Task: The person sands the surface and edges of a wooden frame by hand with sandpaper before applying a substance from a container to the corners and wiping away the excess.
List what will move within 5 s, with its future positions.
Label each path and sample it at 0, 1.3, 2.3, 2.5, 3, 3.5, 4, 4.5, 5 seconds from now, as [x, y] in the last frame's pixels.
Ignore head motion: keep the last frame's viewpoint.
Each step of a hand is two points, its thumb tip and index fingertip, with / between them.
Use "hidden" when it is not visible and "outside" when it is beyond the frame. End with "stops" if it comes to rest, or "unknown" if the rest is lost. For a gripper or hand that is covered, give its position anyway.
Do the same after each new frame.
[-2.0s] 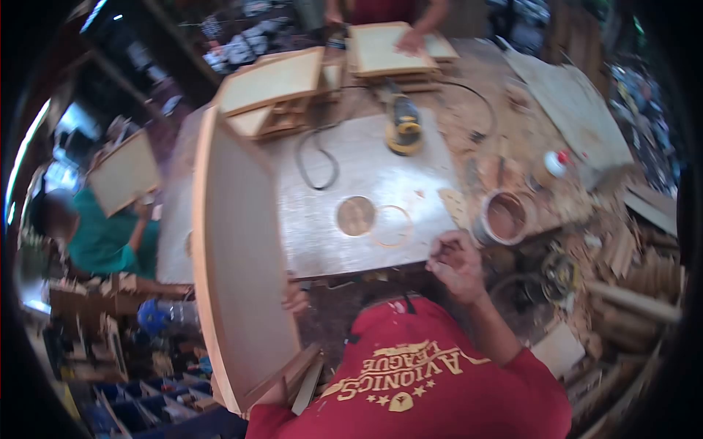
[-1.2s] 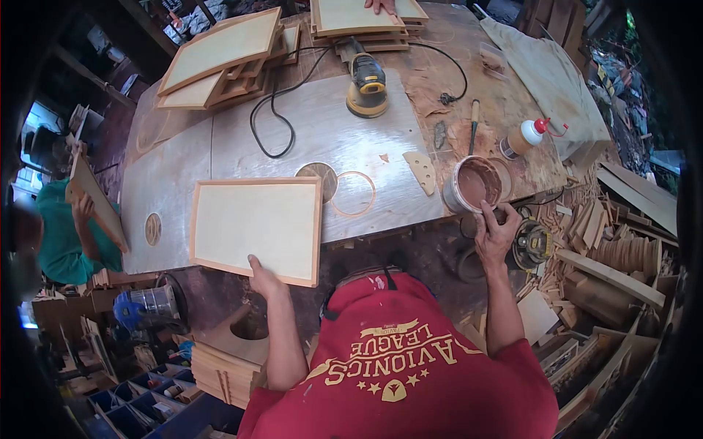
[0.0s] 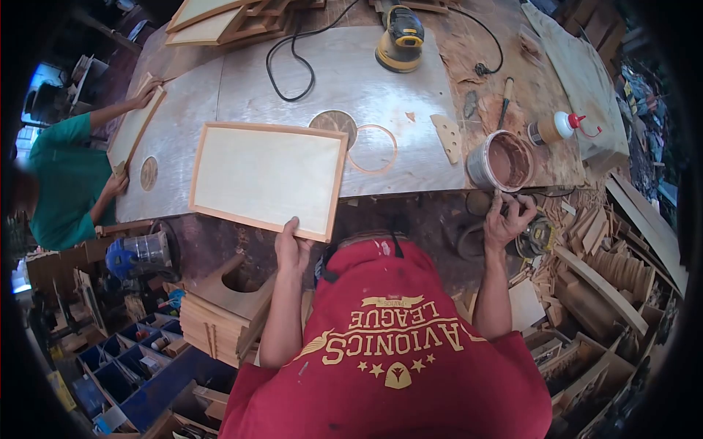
wooden frame with pale panel: [268, 178] [283, 155] [280, 156] [281, 156] [284, 158] [289, 142] [298, 126] [294, 127] [292, 129]
left hand: [293, 217]/[297, 212] [327, 212]/[316, 201] [324, 206]/[321, 195] [324, 206]/[321, 195] [321, 202]/[322, 193] [318, 156]/[322, 132] [332, 130]/[330, 104] stops
right hand: [499, 193]/[507, 191] [392, 200]/[386, 177] [379, 209]/[366, 198] [380, 210]/[366, 199] [399, 220]/[393, 202] [410, 188]/[414, 156] [411, 149]/[398, 121] [407, 169]/[405, 131] [418, 162]/[410, 127]

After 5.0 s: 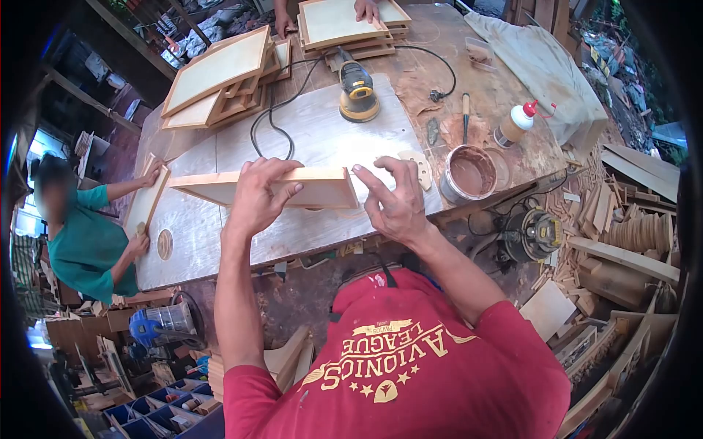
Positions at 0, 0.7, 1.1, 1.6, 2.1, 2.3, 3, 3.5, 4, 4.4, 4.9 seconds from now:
wooden frame with pale panel: [270, 191] [270, 191] [272, 189] [272, 188] [272, 189] [272, 190] [269, 191] [265, 192] [292, 184] [292, 181] [268, 190]
half-round sandpaper piece: [421, 167] [421, 167] [421, 167] [421, 167] [421, 167] [421, 167] [421, 167] [421, 167] [421, 167] [421, 167] [405, 159]
right hand: [376, 195]/[356, 169] [378, 187]/[355, 164] [372, 194]/[353, 169] [379, 191]/[349, 171] [378, 192]/[348, 170] [380, 190]/[351, 168] [382, 186]/[351, 166] [381, 193]/[351, 178] [456, 231]/[462, 216] [437, 233]/[437, 215] [405, 166]/[411, 148]

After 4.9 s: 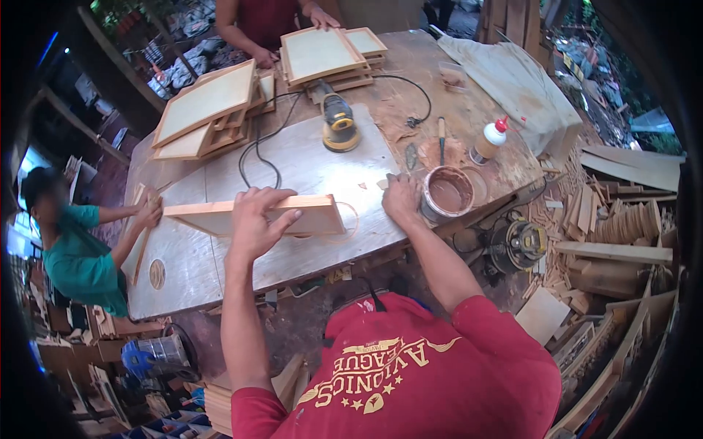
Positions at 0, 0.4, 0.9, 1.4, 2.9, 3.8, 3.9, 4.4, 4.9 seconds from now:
wooden frame with pale panel: [261, 217] [253, 220] [255, 219] [249, 223] [235, 225] [252, 225] [253, 225] [248, 229] [240, 226]
half-round sandpaper piece: [387, 184] [385, 184] [381, 215] [367, 208] [347, 204] [363, 223] [362, 216] [385, 212] [365, 216]
left hand: [298, 214]/[291, 197] [303, 212]/[291, 196] [304, 213]/[290, 196] [305, 218]/[289, 201] [306, 221]/[289, 205] [306, 225]/[290, 208] stops
right hand: [387, 191]/[392, 173] [385, 196]/[393, 178] [372, 195]/[374, 188] [323, 202]/[335, 178] [312, 218]/[318, 183] [324, 209]/[333, 196] [323, 204]/[336, 190] [340, 209]/[355, 192] [318, 220]/[332, 192]

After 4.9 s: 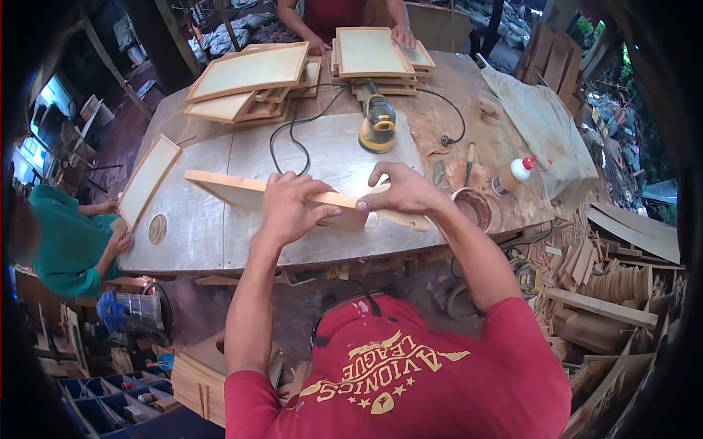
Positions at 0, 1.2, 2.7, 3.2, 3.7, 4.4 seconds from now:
wooden frame with pale panel: [272, 198] [294, 227] [316, 223] [318, 225] [313, 224] [306, 222]
half-round sandpaper piece: [398, 216] [386, 260] hidden hidden hidden hidden
left hand: [337, 216]/[326, 195] [309, 254]/[325, 243] [345, 232]/[344, 219] stops
right hand: [354, 209]/[369, 186] [382, 253]/[376, 242] [391, 244]/[395, 215] [388, 243]/[395, 210] [390, 245]/[394, 209] [394, 241]/[399, 213]

